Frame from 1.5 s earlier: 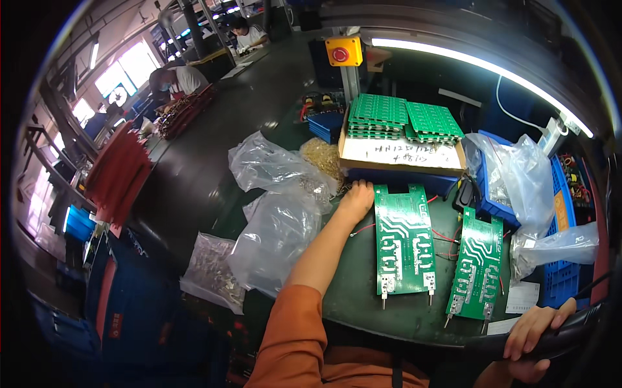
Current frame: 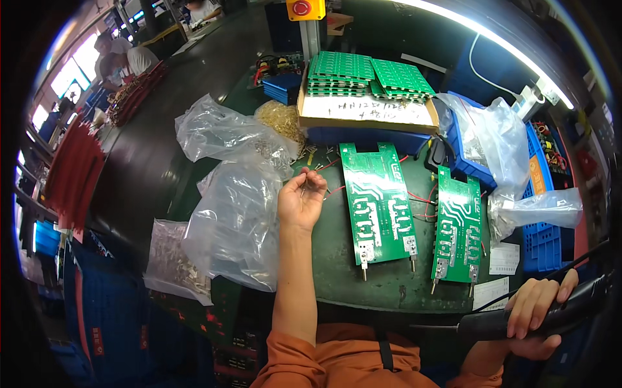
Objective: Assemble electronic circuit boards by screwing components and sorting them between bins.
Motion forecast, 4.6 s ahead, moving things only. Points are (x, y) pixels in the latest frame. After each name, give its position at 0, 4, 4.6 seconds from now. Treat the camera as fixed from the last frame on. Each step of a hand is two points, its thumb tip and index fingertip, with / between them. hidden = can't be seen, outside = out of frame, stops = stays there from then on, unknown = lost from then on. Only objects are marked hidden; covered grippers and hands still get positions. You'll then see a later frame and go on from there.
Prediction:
black electric screwdriver: (515, 322) hidden (422, 249)
left hand: (303, 174)/(305, 168) (335, 275)/(341, 277) (336, 271)/(349, 273)

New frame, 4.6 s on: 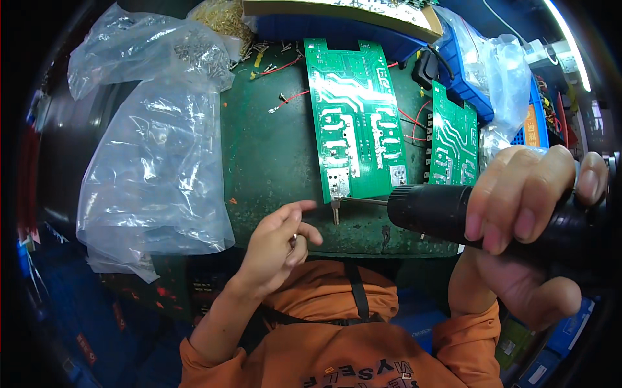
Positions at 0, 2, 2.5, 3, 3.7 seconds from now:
black electric screwdriver: (462, 215) hidden hidden (417, 210) (521, 254)
small silver screw: (341, 198) hidden hidden (339, 200) (296, 179)
left hand: (298, 212)/(315, 212) (338, 209)/(349, 228) (338, 210)/(350, 223) (341, 214)/(351, 214) (289, 262)/(294, 252)

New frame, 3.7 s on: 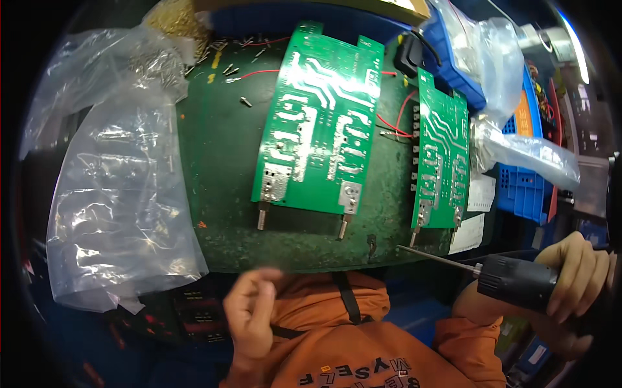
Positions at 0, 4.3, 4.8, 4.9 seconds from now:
small silver screw: hidden (352, 262) (349, 240) (350, 241)
left hand: (267, 286)/(272, 273) (349, 248)/(371, 239) (343, 229)/(366, 215) (342, 229)/(366, 216)

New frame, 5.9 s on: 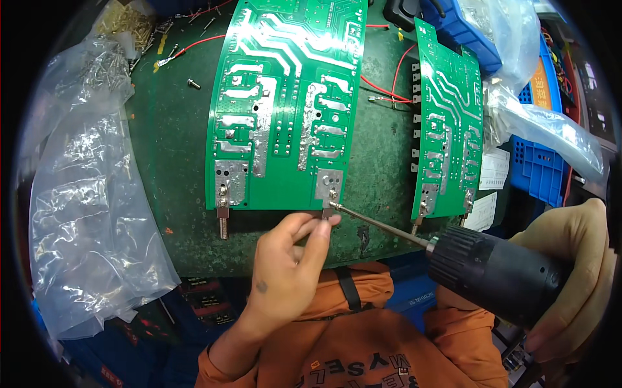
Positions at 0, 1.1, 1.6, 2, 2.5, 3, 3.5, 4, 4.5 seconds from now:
black electric screwdriver: (496, 275) (500, 316) (500, 306) (493, 311) (490, 292) (556, 268) (508, 299) (503, 318) (499, 330)
green circuit board with red wires: (289, 97) (293, 101) (293, 101) (293, 99) (289, 96) (307, 92) stops
small silver screw: hidden hidden hidden hidden hidden hidden (368, 290) (400, 294) (406, 307)
left hand: (321, 224)/(325, 213) (328, 214)/(341, 246) (330, 216)/(339, 245) (328, 213)/(340, 243) (323, 204)/(347, 237) (300, 229)/(315, 223) (371, 297)/(373, 273) (398, 298)/(406, 281) (397, 312)/(403, 304)

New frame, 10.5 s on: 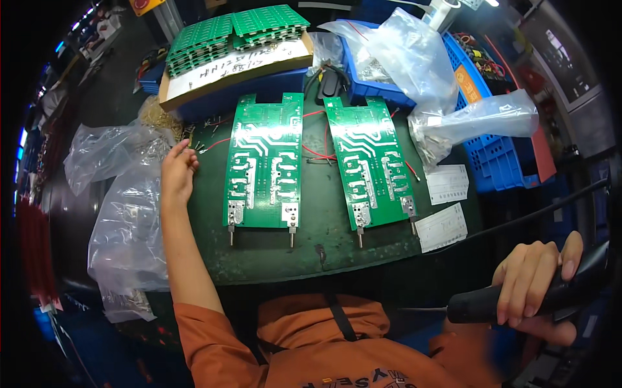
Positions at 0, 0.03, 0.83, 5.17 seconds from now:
black electric screwdriver: (505, 301) (505, 300) (513, 282) hidden
left hand: (190, 151)/(190, 148) (188, 148)/(189, 145) (226, 227)/(226, 212) (398, 230)/(415, 237)
right hand: (547, 343)/(567, 265) (547, 341)/(566, 263) (559, 297)/(571, 257) unknown

